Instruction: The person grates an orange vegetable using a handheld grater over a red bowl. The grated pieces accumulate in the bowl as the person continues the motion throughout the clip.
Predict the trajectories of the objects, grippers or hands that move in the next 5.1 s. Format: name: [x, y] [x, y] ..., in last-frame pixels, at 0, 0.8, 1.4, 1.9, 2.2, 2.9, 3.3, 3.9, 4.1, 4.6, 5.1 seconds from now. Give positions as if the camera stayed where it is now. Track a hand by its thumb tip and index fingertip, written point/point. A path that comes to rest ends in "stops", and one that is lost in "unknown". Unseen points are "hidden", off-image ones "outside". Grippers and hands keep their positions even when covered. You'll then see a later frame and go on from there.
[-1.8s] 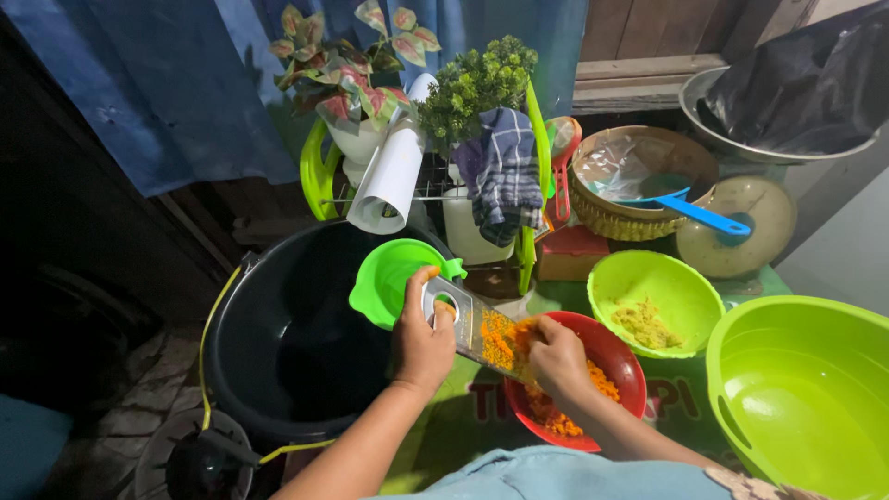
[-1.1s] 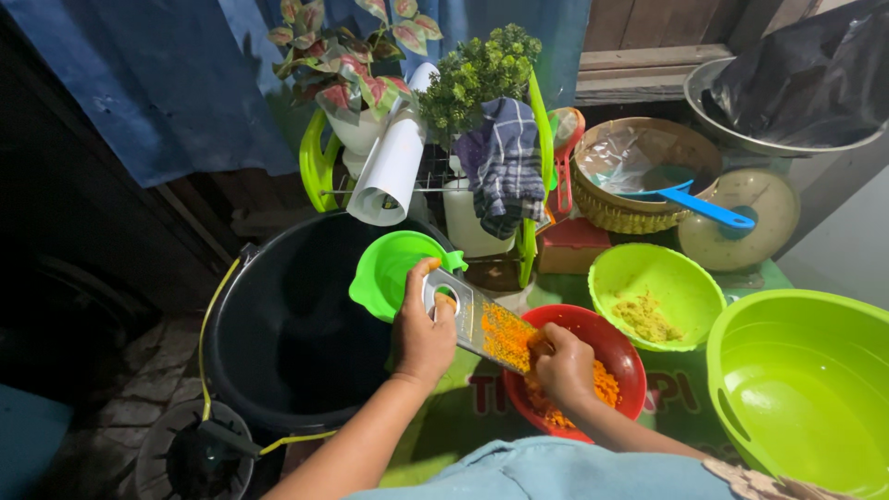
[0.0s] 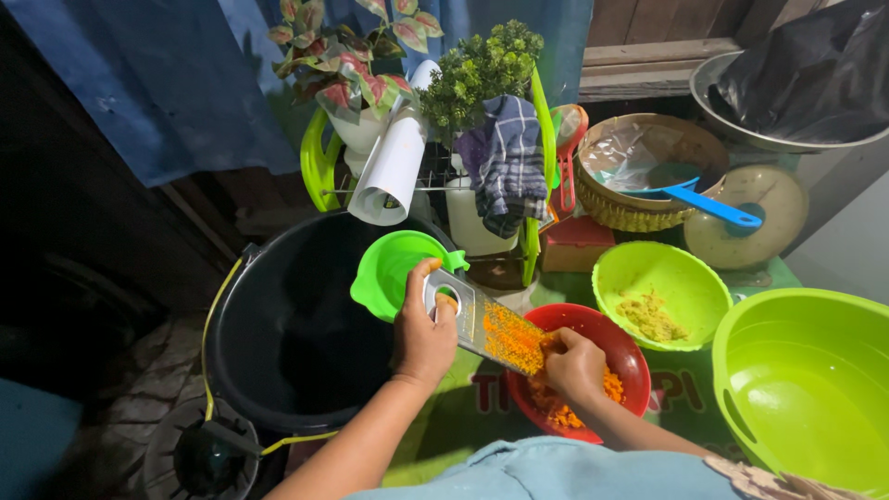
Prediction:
orange vegetable piece: [547, 343] [540, 333] [522, 328] [531, 333] [536, 334] [540, 339] hidden hidden hidden hidden hidden
left hand: [442, 296]/[437, 262] [441, 298]/[438, 263] [443, 295]/[437, 260] [444, 296]/[438, 261] [442, 297]/[439, 262] [444, 295]/[439, 261] [441, 292]/[434, 258] [448, 289]/[447, 245] [450, 287]/[447, 244] [449, 287]/[444, 247] [443, 284]/[436, 245]
right hand: [550, 353]/[547, 342] [542, 349]/[538, 333] [534, 346]/[521, 326] [530, 347]/[524, 332] [537, 344]/[528, 332] [545, 354]/[536, 341] [585, 405]/[587, 366] [591, 360]/[586, 349] [583, 347]/[579, 339] [578, 372]/[581, 368] [554, 401]/[557, 390]

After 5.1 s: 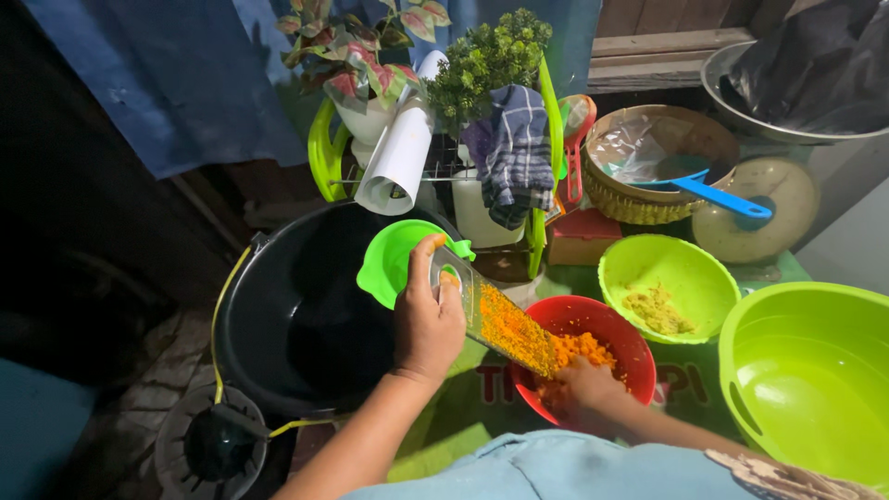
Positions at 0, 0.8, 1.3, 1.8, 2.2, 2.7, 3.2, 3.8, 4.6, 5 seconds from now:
orange vegetable piece: hidden [596, 339] [545, 321] [514, 316] [521, 319] [506, 314] [507, 312] [532, 318] [509, 319] [543, 329]
right hand: [558, 394]/[562, 383] [595, 344]/[592, 347] [545, 326]/[542, 314] [519, 323]/[521, 316] [524, 326]/[523, 324] [513, 322]/[513, 319] [516, 322]/[514, 312] [529, 326]/[528, 323] [516, 324]/[511, 318] [536, 336]/[534, 332]

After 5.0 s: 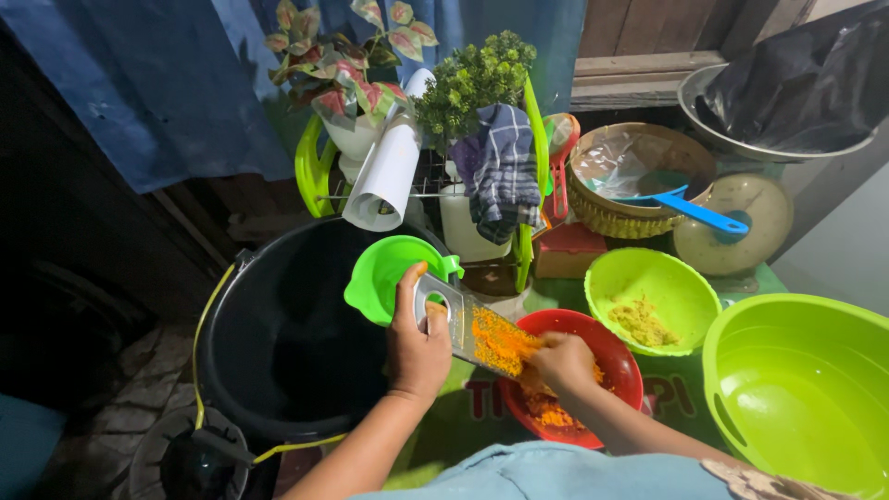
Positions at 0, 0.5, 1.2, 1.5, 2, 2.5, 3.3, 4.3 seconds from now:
metal handheld grater: [481, 333] [480, 333] [474, 330] [477, 332] [480, 331] [479, 331] [479, 332] [514, 344]
orange vegetable piece: [532, 344] [527, 341] [502, 322] [506, 327] [528, 334] [527, 334] hidden [591, 355]
left hand: [434, 306]/[424, 264] [435, 307]/[425, 266] [434, 306]/[423, 264] [435, 306]/[424, 265] [435, 302]/[426, 262] [434, 306]/[424, 266] [434, 306]/[425, 266] [449, 306]/[443, 264]
right hand: [526, 351]/[523, 347] [520, 346]/[520, 344] [498, 328]/[495, 321] [512, 330]/[505, 321] [525, 339]/[523, 336] [528, 341]/[519, 335] [519, 373]/[518, 367] [596, 367]/[583, 357]

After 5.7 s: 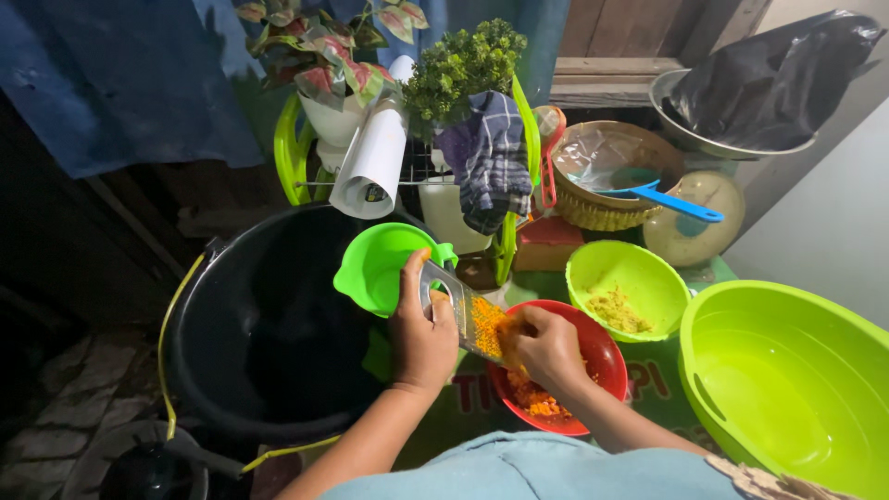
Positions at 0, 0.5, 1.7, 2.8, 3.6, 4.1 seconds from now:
orange vegetable piece: [511, 324] [520, 327] [529, 331] [500, 310] [533, 334] [532, 333]
right hand: [518, 336]/[511, 326] [521, 337]/[518, 331] [523, 337]/[517, 331] [509, 324]/[502, 311] [536, 333]/[529, 328] [533, 332]/[526, 326]

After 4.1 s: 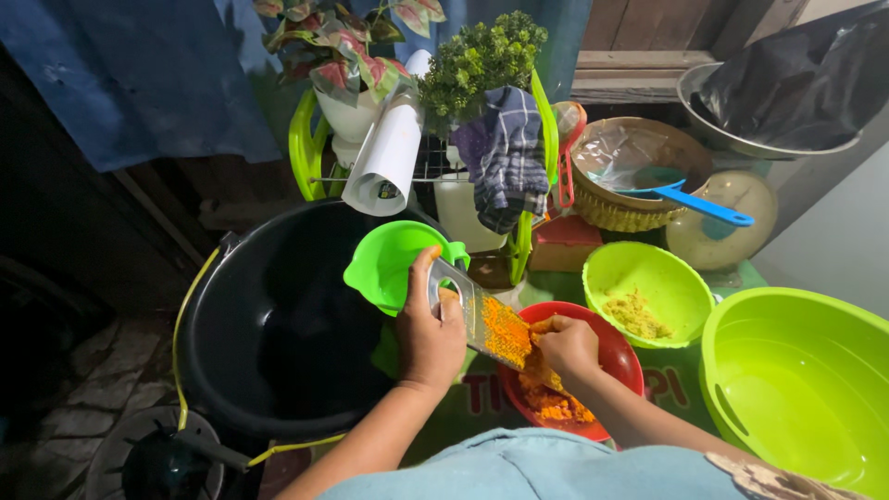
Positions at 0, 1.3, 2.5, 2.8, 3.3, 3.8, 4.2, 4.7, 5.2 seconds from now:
orange vegetable piece: [535, 335] [505, 316] [495, 306] [527, 317] [528, 325] [530, 325] [531, 328] [539, 335] [546, 341]
right hand: [536, 334]/[529, 328] [517, 329]/[510, 317] [505, 317]/[500, 309] [521, 320]/[518, 316] [526, 324]/[522, 322] [528, 328]/[522, 326] [531, 335]/[525, 328] [533, 341]/[528, 337] [537, 345]/[532, 343]

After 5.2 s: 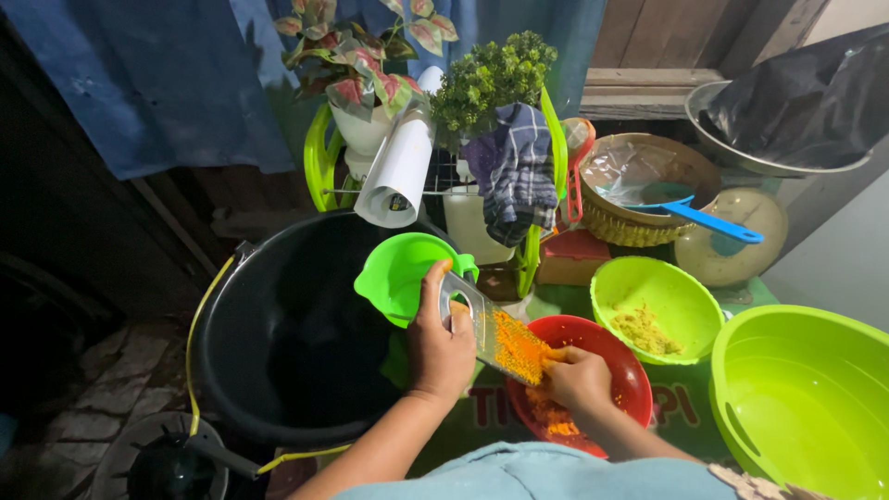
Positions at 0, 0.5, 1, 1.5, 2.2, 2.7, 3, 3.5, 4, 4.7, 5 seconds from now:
metal handheld grater: [500, 337] [481, 326] [506, 343] [499, 339] [504, 344] [493, 338] [497, 338] [497, 340] [489, 333] [498, 340] [489, 333]
orange vegetable piece: [553, 357] [500, 310] [576, 361] [543, 361] [557, 363] [528, 347] [538, 352] [549, 361] [518, 333] [549, 356] [515, 331]
right hand: [544, 361]/[539, 358] [495, 316]/[491, 313] [574, 370]/[573, 365] [541, 372]/[535, 366] [557, 371]/[552, 360] [533, 359]/[524, 348] [539, 364]/[533, 357] [543, 373]/[544, 360] [530, 346]/[517, 331] [544, 359]/[542, 352] [522, 347]/[514, 335]

